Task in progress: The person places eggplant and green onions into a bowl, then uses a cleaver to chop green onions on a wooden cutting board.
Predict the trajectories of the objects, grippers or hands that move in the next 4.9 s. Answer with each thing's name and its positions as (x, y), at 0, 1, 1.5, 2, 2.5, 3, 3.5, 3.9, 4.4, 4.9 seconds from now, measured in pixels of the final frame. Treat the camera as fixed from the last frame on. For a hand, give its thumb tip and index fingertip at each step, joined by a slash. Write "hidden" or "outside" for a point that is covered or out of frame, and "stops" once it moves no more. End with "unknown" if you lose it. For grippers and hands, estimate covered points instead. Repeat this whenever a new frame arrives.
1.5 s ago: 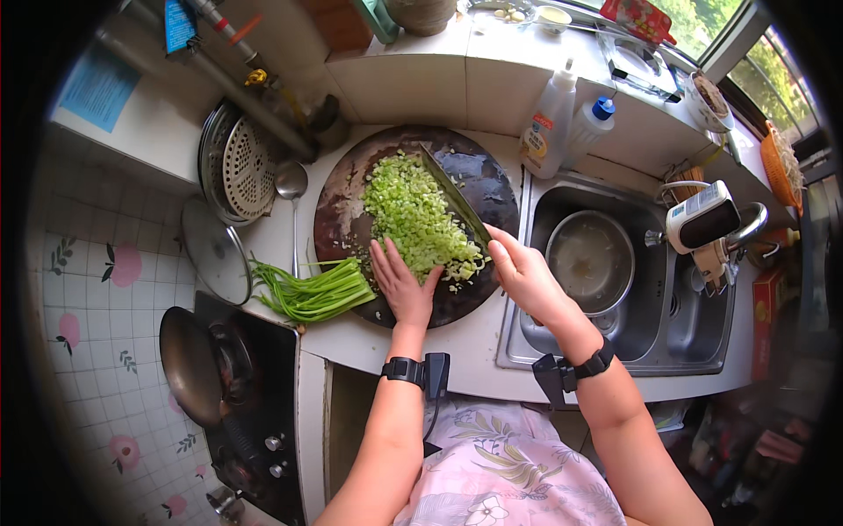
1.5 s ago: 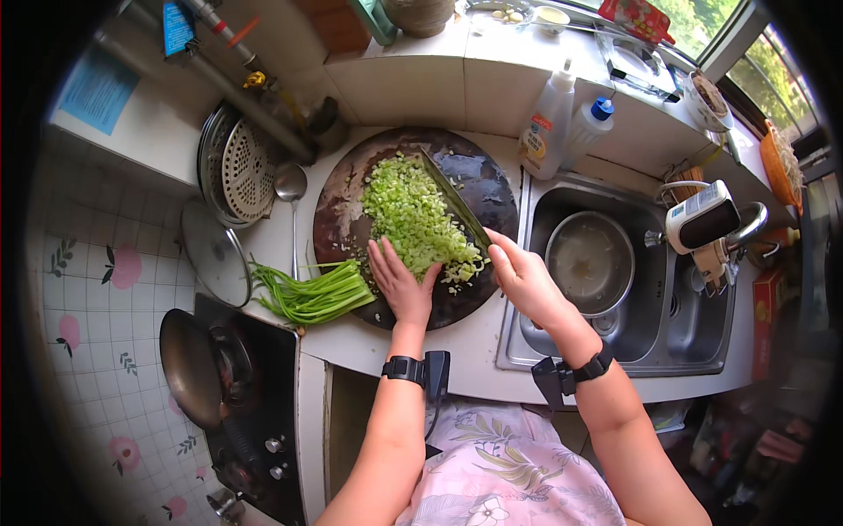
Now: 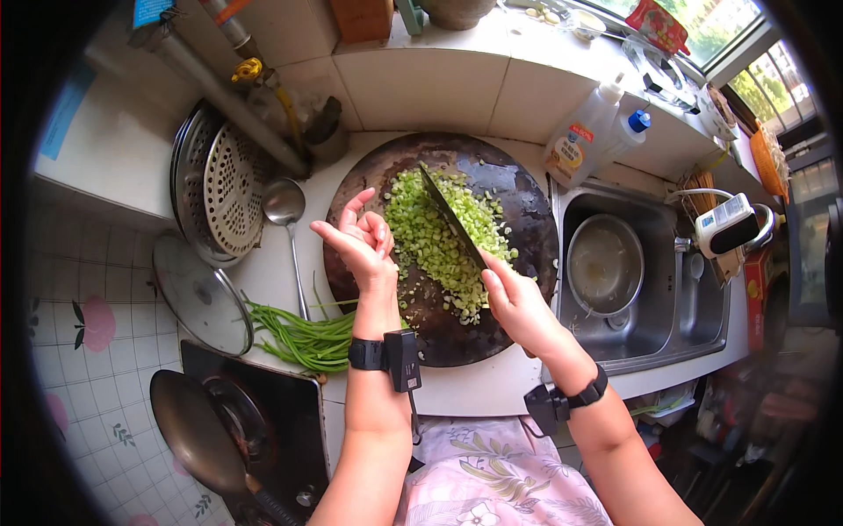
cleaver: (454, 221) (450, 258) (475, 234) (465, 216) (457, 218) (448, 222) (452, 224) (450, 226) (456, 220) (457, 219)
pile of chopped green onions: (441, 239) (468, 229) (441, 241) stops
left hand: (313, 216)/(368, 191) (304, 218)/(333, 179) (300, 221)/(316, 181) (340, 242)/(343, 225) (399, 234)/(399, 217) (386, 281)/(378, 254) (396, 246)/(400, 228) (388, 260)/(387, 229) (404, 269)/(379, 225) (387, 238)/(372, 225)
right hand: (485, 279)/(482, 258) (515, 311)/(486, 317) (513, 301)/(497, 279) (490, 280)/(486, 259) (483, 282)/(479, 258) (475, 280)/(473, 255) (480, 283)/(480, 253) (477, 287)/(475, 263) (482, 281)/(479, 259) (482, 278)/(481, 251)

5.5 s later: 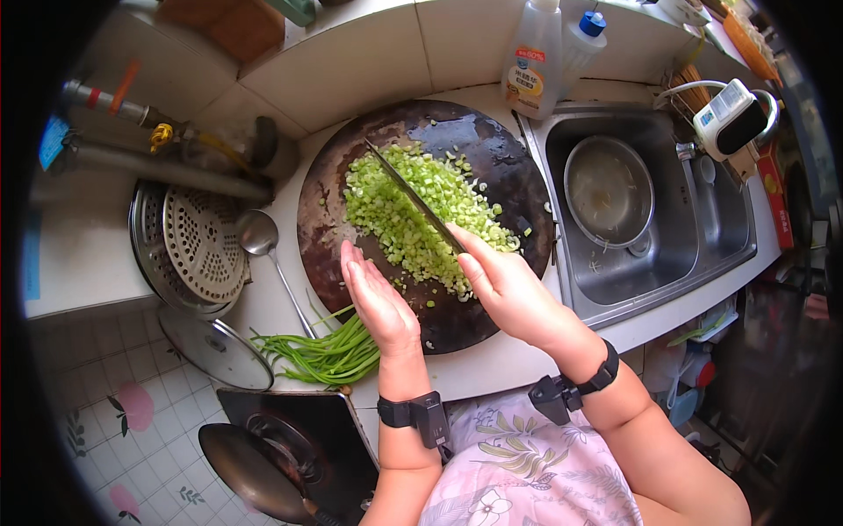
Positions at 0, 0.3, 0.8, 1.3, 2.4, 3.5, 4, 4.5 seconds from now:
cleaver: (415, 197) (413, 194) (413, 195) (409, 205) (411, 206) (429, 191) (427, 197) (436, 240)
right hand: (459, 259)/(453, 227) (457, 256)/(451, 223) (457, 254)/(449, 223) (453, 260)/(445, 231) (453, 261)/(446, 232) (478, 242)/(468, 216) (472, 244)/(462, 223) (530, 270)/(512, 254)

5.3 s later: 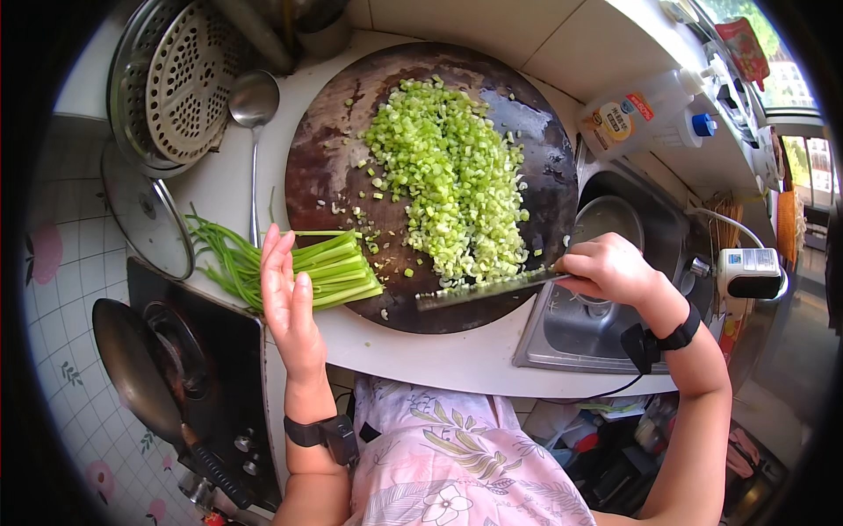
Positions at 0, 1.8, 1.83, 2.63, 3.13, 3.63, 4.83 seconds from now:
cleaver: (485, 289) (450, 158) (451, 156) (459, 150) (460, 158) (493, 149) (490, 139)
bunch of green onion stalks: (308, 270) (282, 270) (281, 269) (290, 267) (311, 263) (320, 259) (323, 262)
pile of chopped green onions: (450, 178) (435, 158) stops
left hand: (303, 276)/(289, 234) (351, 281)/(342, 237) (350, 279)/(342, 236) (354, 281)/(348, 241) (381, 279)/(382, 239) (392, 267)/(390, 229) (395, 286)/(399, 244)
right hand: (561, 286)/(569, 272) (513, 215)/(524, 207) (512, 215)/(523, 207) (515, 215)/(521, 203) (513, 221)/(520, 211) (536, 237)/(542, 222) (503, 223)/(512, 199)

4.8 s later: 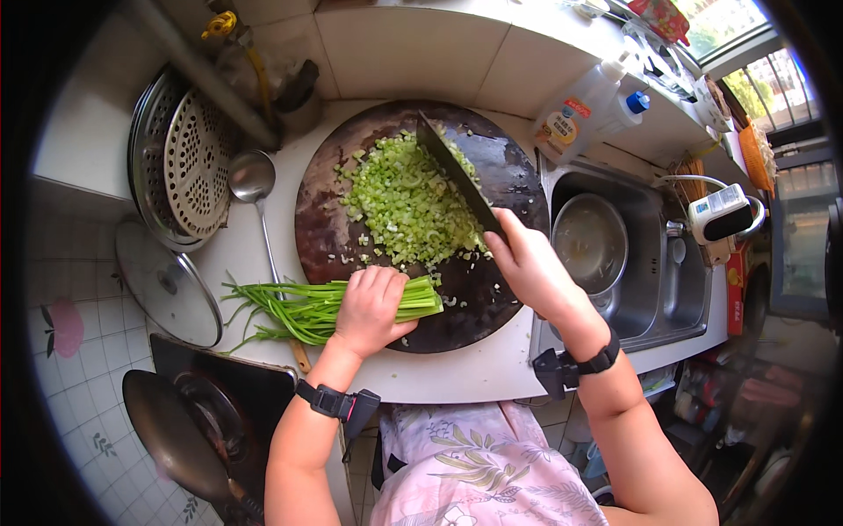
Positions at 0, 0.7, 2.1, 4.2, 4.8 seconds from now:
cleaver: (457, 174) (440, 199) (448, 187) (447, 193) (487, 168)
right hand: (485, 239)/(487, 218) (477, 259)/(478, 235) (482, 245)/(483, 222) (486, 259)/(482, 230) (512, 223)/(512, 198)

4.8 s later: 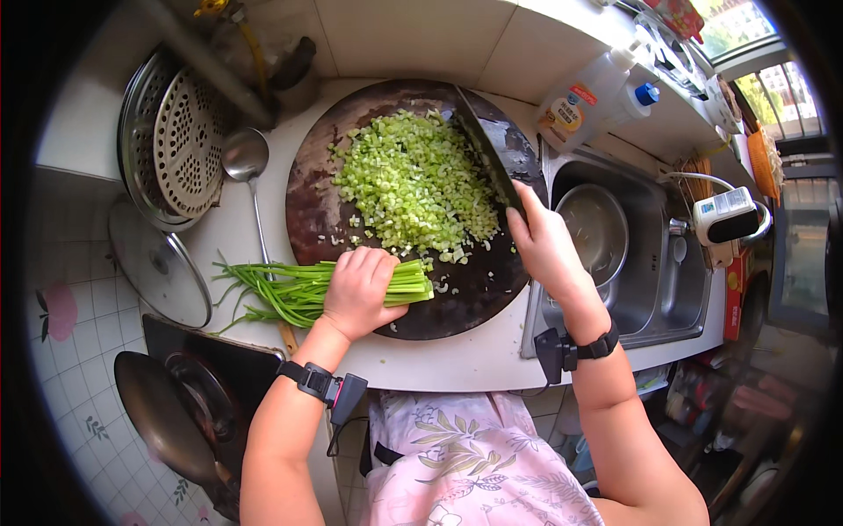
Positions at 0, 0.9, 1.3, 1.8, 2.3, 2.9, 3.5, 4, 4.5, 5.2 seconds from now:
cleaver: (486, 151) (432, 174) (419, 190) (421, 190) (436, 177) (439, 177) (422, 182) (497, 171) (451, 164) (425, 184)
right hand: (509, 209)/(511, 183) (470, 243)/(466, 214) (464, 249)/(457, 219) (469, 250)/(462, 219) (477, 244)/(472, 215) (480, 241)/(474, 209) (467, 250)/(459, 216) (524, 251)/(524, 216) (482, 244)/(482, 210) (465, 250)/(461, 219)

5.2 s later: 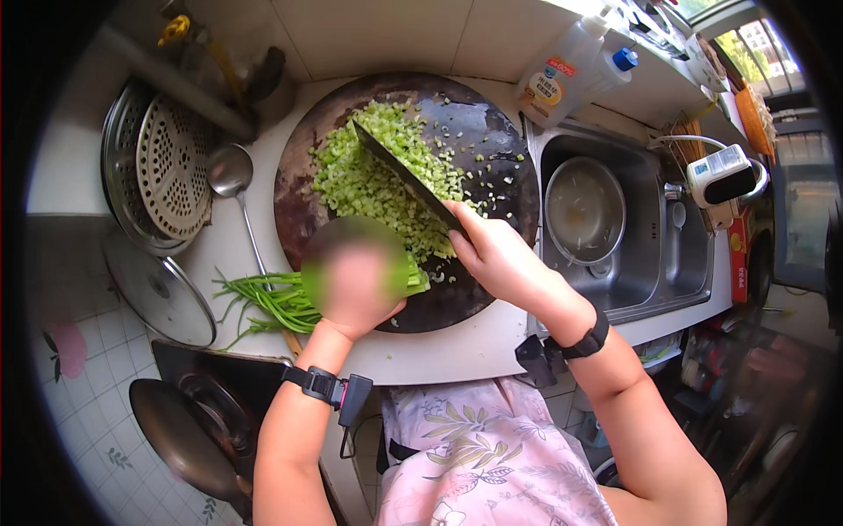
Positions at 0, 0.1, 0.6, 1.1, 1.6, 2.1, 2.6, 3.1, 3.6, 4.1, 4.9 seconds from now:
cleaver: (407, 176) (407, 175) (391, 189) (406, 181) (414, 173) (426, 158) (407, 260) (427, 159) (435, 171) (432, 173) (451, 155)
left hand: (397, 297)/(392, 260) (396, 297)/(391, 260) (393, 296)/(389, 260) (393, 290)/(386, 258) (391, 289)/(384, 258) (391, 293)/(385, 258) (396, 330)/(392, 290) (403, 301)/(391, 265) (414, 289)/(395, 257) (412, 287)/(395, 257) (408, 283)/(390, 252)
right hand: (455, 238)/(447, 207) (457, 239)/(450, 209) (446, 247)/(437, 216) (453, 240)/(445, 211) (458, 235)/(451, 205) (473, 227)/(466, 200) (484, 290)/(469, 269) (490, 228)/(483, 207) (483, 230)/(475, 215) (478, 236)/(470, 213) (505, 241)/(497, 184)

